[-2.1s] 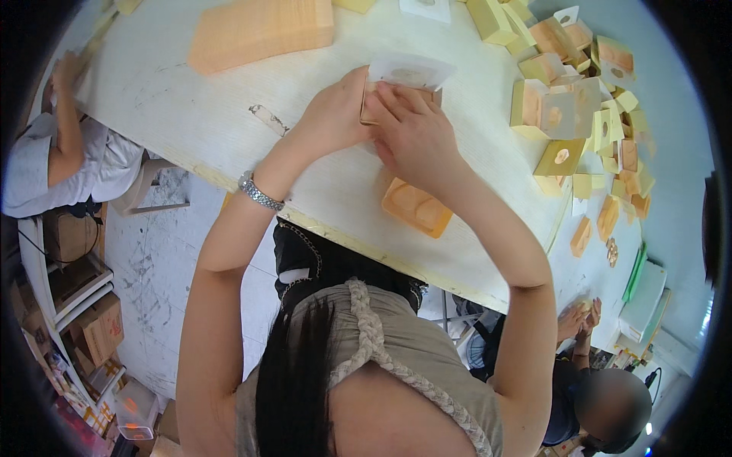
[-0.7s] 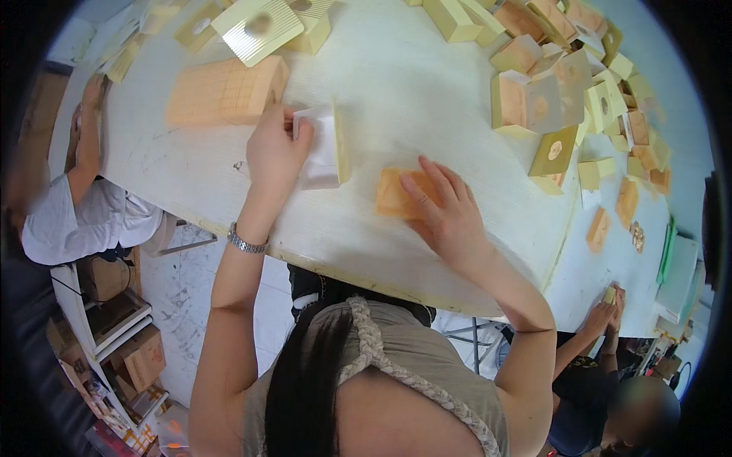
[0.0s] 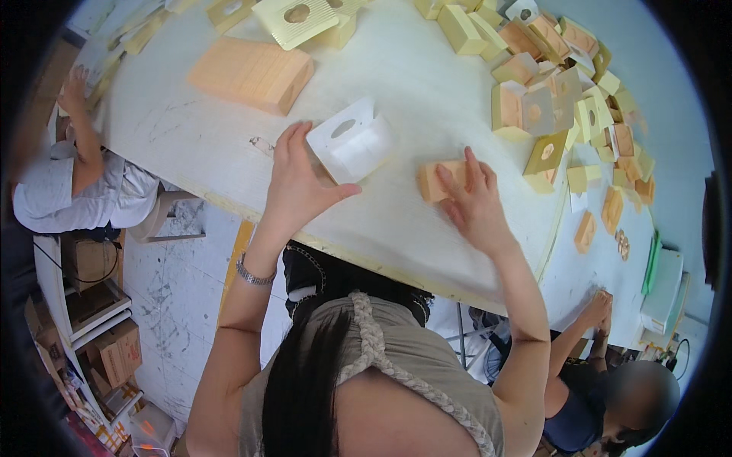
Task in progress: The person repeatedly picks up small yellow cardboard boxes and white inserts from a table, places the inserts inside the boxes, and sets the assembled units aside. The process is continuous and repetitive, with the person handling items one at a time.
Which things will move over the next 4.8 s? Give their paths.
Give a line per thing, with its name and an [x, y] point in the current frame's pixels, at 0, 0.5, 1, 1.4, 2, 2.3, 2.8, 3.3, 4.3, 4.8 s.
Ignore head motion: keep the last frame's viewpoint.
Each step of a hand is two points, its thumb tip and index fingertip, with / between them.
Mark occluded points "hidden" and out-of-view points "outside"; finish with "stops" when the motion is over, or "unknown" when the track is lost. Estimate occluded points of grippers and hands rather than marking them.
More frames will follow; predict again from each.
orange plastic insert tray: [444, 181] [367, 157] [372, 154] [372, 154] [374, 154] [370, 153] stops
yellow cardboard box: [351, 142] [369, 142] [376, 146] [376, 148] [378, 152] [374, 151] [373, 145] [374, 146] [372, 147] [368, 147]
left hand: [342, 171]/[315, 125] [371, 182]/[356, 128] [363, 183]/[349, 138] [363, 182]/[346, 139] [375, 184]/[352, 137] [374, 186]/[345, 135] [371, 184]/[344, 138] [365, 179]/[349, 134] [366, 182]/[342, 146] [365, 179]/[340, 149]
right hand: [445, 208]/[439, 168] [386, 175]/[367, 155] [410, 179]/[389, 160] [424, 170]/[408, 149] [407, 167]/[398, 142] [407, 161]/[392, 136] [414, 156]/[413, 148] [408, 172]/[413, 167] [384, 189]/[375, 168] [394, 173]/[392, 167]

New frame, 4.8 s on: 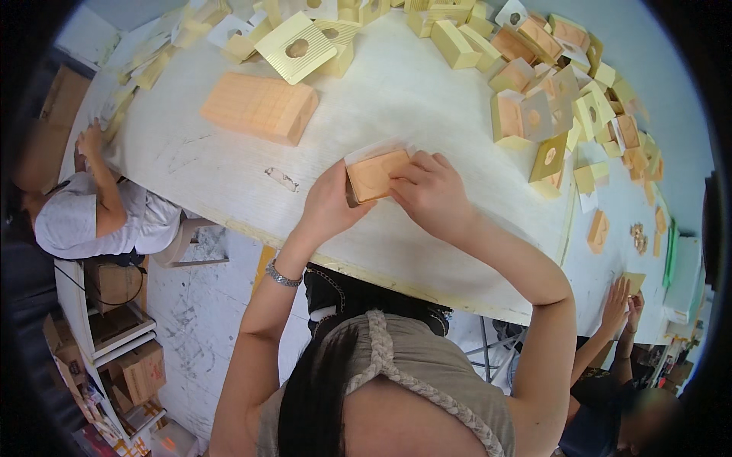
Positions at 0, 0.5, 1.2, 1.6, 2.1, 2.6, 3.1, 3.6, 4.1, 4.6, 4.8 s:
yellow cardboard box: [296, 48] [296, 48] [292, 27] [301, 165] [312, 212] [231, 166] [307, 191] [320, 166] [352, 151] [363, 140] [381, 142]
orange plastic insert tray: hidden hidden hidden hidden hidden hidden hidden [314, 94] [443, 146] [421, 147] [427, 137]
stack of orange insert trays: [261, 107] [261, 107] [261, 107] [258, 98] [256, 115] [266, 119] [258, 117] [248, 116] stops
left hand: [377, 202]/[350, 175] [374, 201]/[360, 159] [291, 50]/[294, 26] [262, 181]/[251, 170] [286, 210]/[287, 200] [220, 164]/[223, 162] [282, 177]/[274, 168] [299, 156]/[289, 147] [338, 152]/[306, 116] [365, 171]/[323, 110] [364, 172]/[337, 116]
right hand: [402, 195]/[400, 189] [400, 203]/[399, 197] [436, 121]/[432, 103] [277, 128]/[305, 87] [231, 80]/[231, 62] [296, 119]/[301, 120] [291, 101]/[299, 103] [308, 84]/[314, 88] [447, 146]/[439, 146] [405, 167]/[427, 127] [412, 174]/[417, 132]

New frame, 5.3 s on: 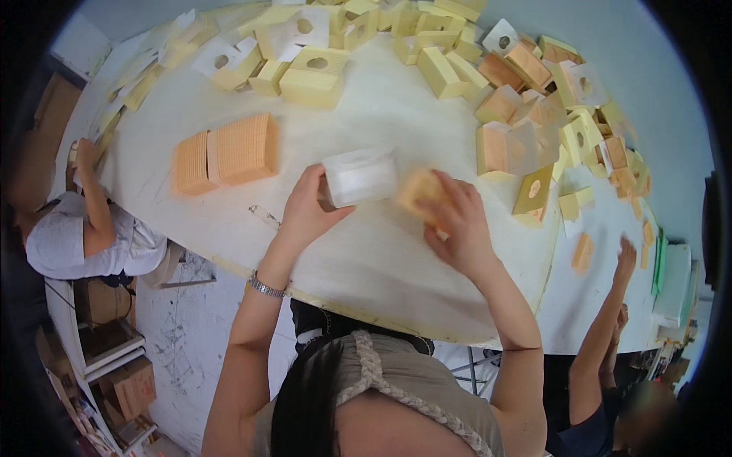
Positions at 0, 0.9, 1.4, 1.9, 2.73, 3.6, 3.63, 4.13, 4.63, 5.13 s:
yellow cardboard box: [360, 177] [370, 183] [372, 188] [379, 198] [509, 155] [483, 261] stops
orange plastic insert tray: [421, 194] [364, 194] [368, 195] [368, 203] [497, 162] [477, 261] stops
yellow cardboard box: hidden hidden hidden hidden [431, 45] [433, 46] [427, 47] [389, 151] [351, 189] [296, 157]
yellow cardboard box: hidden hidden hidden hidden hidden [506, 160] [506, 160] [506, 160] [530, 128] [440, 209]
yellow cardboard box: hidden hidden hidden hidden hidden [464, 44] [462, 46] [479, 89] stops
left hand: [349, 209]/[330, 169] [357, 220]/[347, 170] [358, 220]/[344, 170] [361, 222]/[350, 175] [428, 80]/[442, 72] [419, 61]/[418, 44] [414, 62]/[415, 48] [390, 141]/[382, 96] [329, 194]/[330, 182] [279, 167]/[257, 146]
right hand: [432, 221]/[421, 198] [395, 217]/[376, 199] [406, 214]/[395, 199] [382, 232]/[375, 208] [493, 180]/[489, 166] [463, 62]/[468, 59] [464, 64]/[469, 61] [442, 192]/[433, 175] [554, 126]/[532, 120] [437, 207]/[447, 186]

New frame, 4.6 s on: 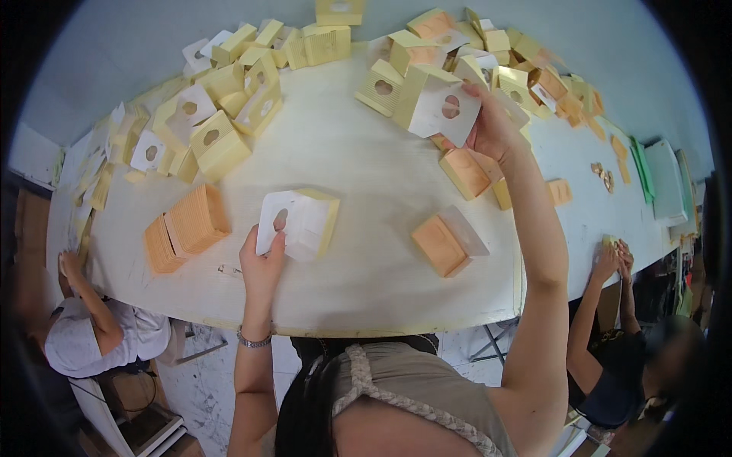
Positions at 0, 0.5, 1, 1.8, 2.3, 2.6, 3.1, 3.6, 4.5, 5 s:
yellow cardboard box: [448, 242] [448, 242] [478, 160] hidden hidden hidden hidden hidden hidden hidden
orange plastic insert tray: [439, 246] [439, 246] [459, 159] hidden hidden hidden hidden hidden hidden hidden
stack of orange insert trays: [189, 226] [189, 226] [189, 226] [189, 226] [189, 226] [189, 226] [189, 226] [189, 226] [207, 224] [220, 225]
yellow cardboard box: [297, 224] [242, 212] [229, 206] [229, 206] [229, 206] [229, 206] [229, 206] [249, 156] [331, 125] [331, 125]
yellow cardboard box: [436, 103] [364, 217] [311, 246] [297, 205] [288, 211] [288, 223] [288, 221] [296, 262] [289, 255] [288, 257]
yellow cardboard box: [381, 87] [381, 87] [381, 87] [381, 87] [381, 87] [447, 126] hidden hidden hidden hidden
left hand: [278, 235]/[276, 224] [229, 227]/[206, 215] [326, 249]/[303, 229] [316, 244]/[298, 237] [317, 243]/[281, 234] [281, 237]/[265, 211] [266, 213]/[253, 199] [313, 280]/[261, 247] [308, 272]/[272, 247] [307, 275]/[260, 242]
right hand: [460, 89]/[442, 93] [364, 215]/[377, 190] [428, 185]/[432, 162] [420, 60]/[424, 55] [367, 138]/[368, 125] [404, 167]/[409, 140] [339, 151]/[349, 129] [271, 193]/[278, 178] [221, 207]/[229, 200] [327, 156]/[323, 165]

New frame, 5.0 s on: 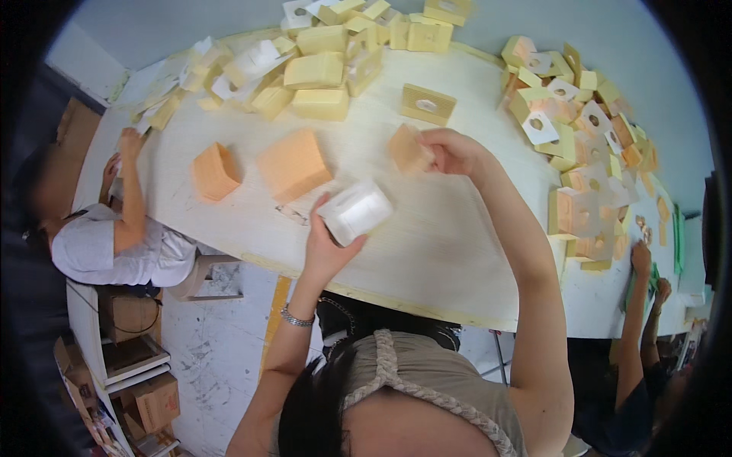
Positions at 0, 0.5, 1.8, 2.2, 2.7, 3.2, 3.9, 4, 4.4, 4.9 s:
yellow cardboard box: [427, 104] [427, 104] [427, 104] [427, 104] [427, 104] [427, 104] [427, 104] [427, 104] [427, 104] [339, 224]
yellow cardboard box: [355, 211] [381, 189] [398, 192] [401, 192] [402, 192] [400, 205] [396, 190] [399, 190] [609, 92] hidden
orange plastic insert tray: [409, 150] [436, 208] [396, 200] [400, 199] [400, 198] [401, 207] [396, 196] [399, 196] hidden hidden
left hand: [363, 238]/[326, 194] [376, 217]/[343, 155] [396, 224]/[370, 157] [395, 228]/[372, 159] [391, 228]/[371, 160] [388, 227]/[376, 174] [373, 218]/[378, 213] [371, 220]/[377, 214] [391, 219]/[384, 176] [347, 249]/[310, 211]
right hand: [413, 132]/[405, 139] [441, 232]/[429, 204] [404, 224]/[399, 218] [402, 230]/[392, 219] [390, 227]/[381, 216] [430, 221]/[426, 210] [416, 219]/[419, 216] [417, 223]/[419, 221] [456, 103]/[472, 73] [310, 155]/[323, 160]

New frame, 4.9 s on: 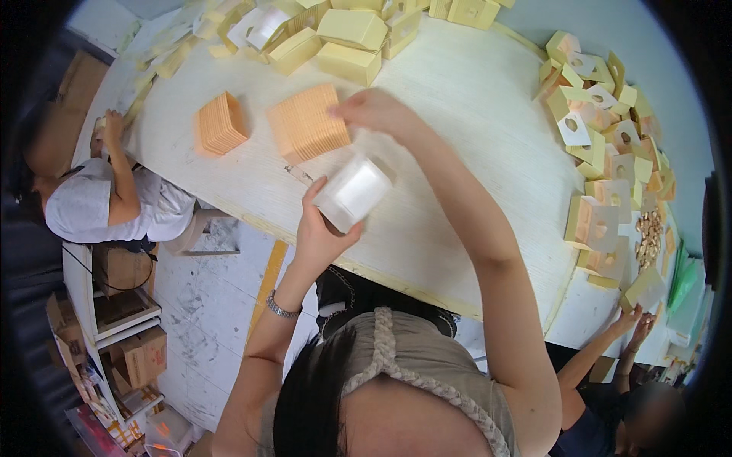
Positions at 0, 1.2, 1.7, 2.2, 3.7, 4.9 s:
stack of orange insert trays: [309, 122] [309, 122] [309, 122] [309, 122] [308, 124] [281, 121]
yellow cardboard box: [352, 192] [409, 153] [414, 158] [419, 163] [595, 56] hidden
orange plastic insert tray: hidden [424, 159] [409, 168] [412, 173] [593, 60] hidden
yellow cardboard box: [349, 63] [349, 63] [349, 63] [349, 63] [349, 63] [364, 90]
left hand: [357, 220]/[322, 174] [402, 191]/[371, 118] [401, 196]/[390, 129] [399, 198]/[395, 140] [336, 142]/[302, 92] [358, 116]/[334, 65]
right hand: [330, 114]/[343, 122] [440, 188]/[426, 173] [447, 187]/[426, 167] [449, 191]/[433, 185] [513, 86]/[523, 67] [432, 192]/[434, 160]

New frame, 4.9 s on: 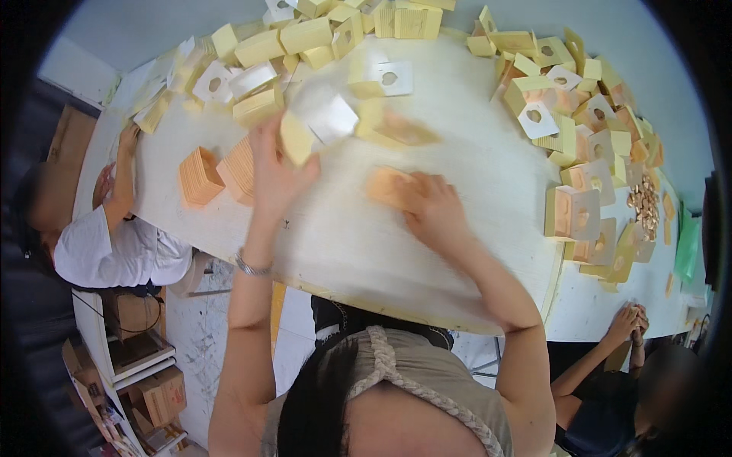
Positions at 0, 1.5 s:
yellow cardboard box: [317, 128] [387, 204]
orange plastic insert tray: [392, 187] [383, 215]
left hand: [314, 154]/[285, 111] [372, 239]/[365, 191]
right hand: [400, 213]/[397, 182] [422, 224]/[410, 209]

